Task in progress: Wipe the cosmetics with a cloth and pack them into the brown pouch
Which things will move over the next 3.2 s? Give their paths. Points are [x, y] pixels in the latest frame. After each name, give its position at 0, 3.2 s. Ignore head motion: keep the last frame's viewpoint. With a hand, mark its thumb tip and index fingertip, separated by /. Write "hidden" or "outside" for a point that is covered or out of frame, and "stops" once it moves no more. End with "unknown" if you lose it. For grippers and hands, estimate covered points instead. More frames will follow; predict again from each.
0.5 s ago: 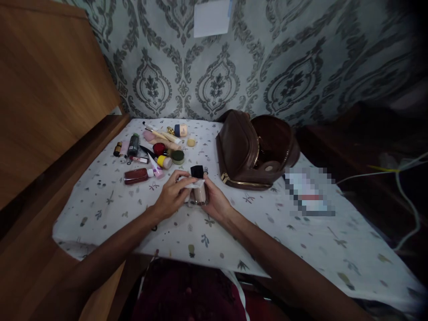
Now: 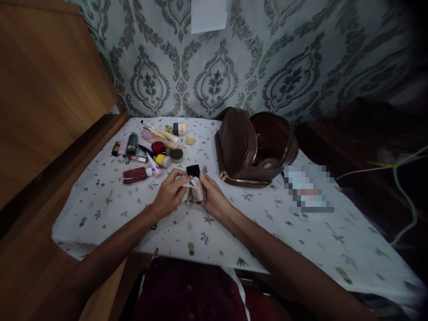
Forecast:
white wiping cloth: [189, 187] [179, 198]
foundation bottle with black cap: [196, 185] [205, 182]
left hand: [185, 184]/[194, 182] [190, 173]/[187, 195]
right hand: [198, 173]/[195, 176] [207, 190]/[209, 175]

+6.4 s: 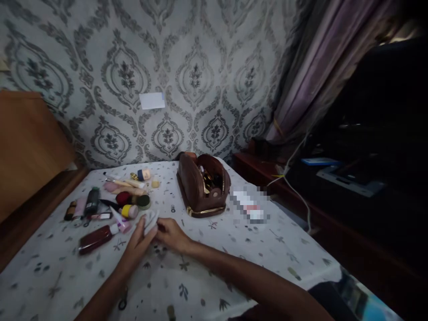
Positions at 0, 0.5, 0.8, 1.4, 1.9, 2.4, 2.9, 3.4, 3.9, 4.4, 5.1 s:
white wiping cloth: [150, 222] [143, 228] [123, 216] [107, 232] [142, 236] [145, 228] [147, 220] [158, 220] [154, 226] [151, 226] [149, 225]
dark red bottle with white cap: [97, 238] [97, 238] [97, 238] [127, 235] [150, 233] [162, 222] [158, 223] [163, 223] [162, 219] [161, 219] [158, 226]
left hand: [152, 227]/[150, 215] [142, 218]/[144, 213] [120, 210]/[122, 226] [108, 239]/[106, 225] [150, 240]/[147, 223] unknown
right hand: [151, 232]/[152, 234] [150, 237]/[149, 236] [149, 239]/[148, 238] [150, 239]/[148, 239] [153, 236]/[149, 220] [162, 221]/[160, 216] [163, 217]/[160, 215] [162, 217]/[159, 216] [165, 212]/[165, 216] [165, 213]/[165, 211] [154, 230]/[155, 222]

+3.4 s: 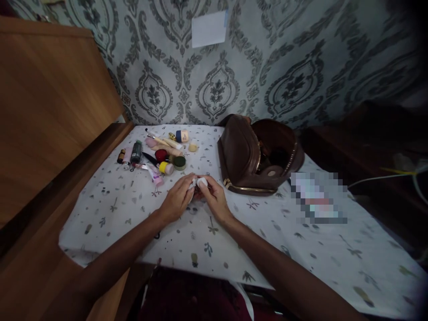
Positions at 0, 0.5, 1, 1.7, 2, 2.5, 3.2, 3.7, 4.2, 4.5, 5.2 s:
white wiping cloth: [193, 184] [188, 188] [185, 187] [184, 185] [181, 185] [174, 189] [177, 193] [179, 198] [178, 198] [177, 197] [177, 206]
dark red bottle with white cap: [199, 187] [197, 184] [196, 183] [192, 189] [189, 191] [185, 193] [187, 194] [187, 195] [187, 197] [185, 199] [188, 197]
left hand: [192, 188]/[197, 178] [190, 196]/[191, 182] [189, 196]/[191, 182] [191, 192]/[189, 191] [185, 182]/[183, 188] [179, 178]/[178, 182] [181, 183]/[182, 191] [184, 185]/[190, 178] [182, 182]/[185, 179] [180, 181]/[181, 177] [182, 179]/[189, 181]
right hand: [199, 182]/[195, 180] [202, 177]/[201, 182] [203, 178]/[202, 176] [190, 192]/[191, 185] [192, 191]/[190, 182] [188, 194]/[192, 188] [193, 191]/[193, 189] [193, 192]/[193, 185] [193, 195]/[191, 185] [189, 196]/[187, 191] [185, 207]/[187, 194]

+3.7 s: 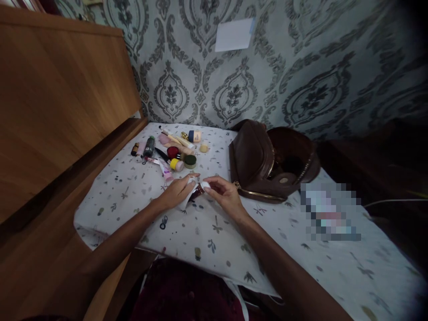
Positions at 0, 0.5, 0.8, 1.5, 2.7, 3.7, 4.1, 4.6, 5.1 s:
white wiping cloth: [188, 193] [187, 193] [186, 192] [186, 200] [195, 197] [262, 161] [297, 142] [305, 156] [304, 172]
dark red bottle with white cap: [197, 191] [196, 193] [194, 195] [198, 193] [219, 187] [300, 163] hidden hidden hidden
left hand: [195, 181]/[200, 175] [193, 179]/[196, 176] [191, 177]/[192, 173] [194, 175]/[199, 179] [204, 184]/[205, 182] [275, 205]/[289, 183] [291, 148]/[293, 149] [291, 162]/[291, 160] [289, 169]/[291, 168]
right hand: [204, 188]/[204, 182] [203, 191]/[201, 182] [199, 192]/[197, 187] [195, 201]/[196, 190] [231, 178]/[229, 174] [299, 157]/[291, 156] [298, 161]/[298, 166] [297, 172]/[299, 173] [321, 167]/[313, 157]

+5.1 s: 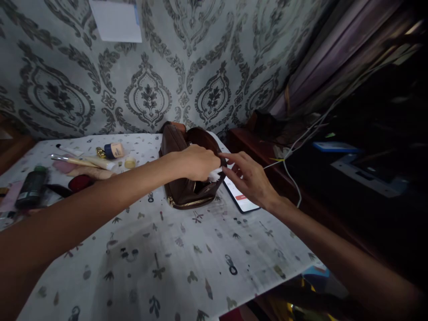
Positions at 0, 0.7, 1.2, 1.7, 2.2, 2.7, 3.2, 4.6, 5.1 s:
white wiping cloth: [215, 174] [218, 171] [204, 186] [198, 212] [191, 250] [167, 263] [167, 261] [168, 258] [163, 251]
left hand: [204, 175]/[206, 171] [212, 174]/[207, 169] [192, 180]/[193, 185] [198, 192]/[197, 200] [188, 233]/[198, 229] [155, 262]/[177, 253] [151, 265]/[176, 254] [156, 261]/[176, 254] [153, 256]/[172, 244]
right hand: [224, 168]/[217, 158] [223, 162]/[218, 152] [223, 185]/[214, 174] [219, 188]/[215, 171] [222, 169]/[220, 152] [204, 162]/[203, 136] [208, 160]/[205, 152] [204, 172]/[202, 150] unknown

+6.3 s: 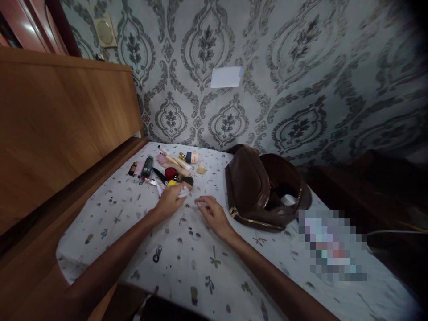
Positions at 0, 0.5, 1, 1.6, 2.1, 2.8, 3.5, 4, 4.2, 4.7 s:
white wiping cloth: [184, 192] [141, 170] [157, 179] [178, 190] [185, 200] [190, 215] [190, 216] [184, 213] [182, 212] [187, 211]
small jar with yellow lid: [173, 184] [173, 184] [173, 184] [183, 193] [193, 203] [194, 203] [196, 201] [192, 202] [194, 201] [197, 199]
left hand: [185, 195]/[192, 190] [149, 167]/[149, 169] unknown
right hand: [199, 203]/[195, 204] [192, 205]/[189, 203] [191, 206]/[188, 204] [194, 201]/[189, 200] [203, 202]/[193, 194] [196, 214]/[196, 200] [194, 204]/[199, 197] [189, 208]/[195, 200] [189, 207]/[196, 199] [191, 203]/[199, 197]

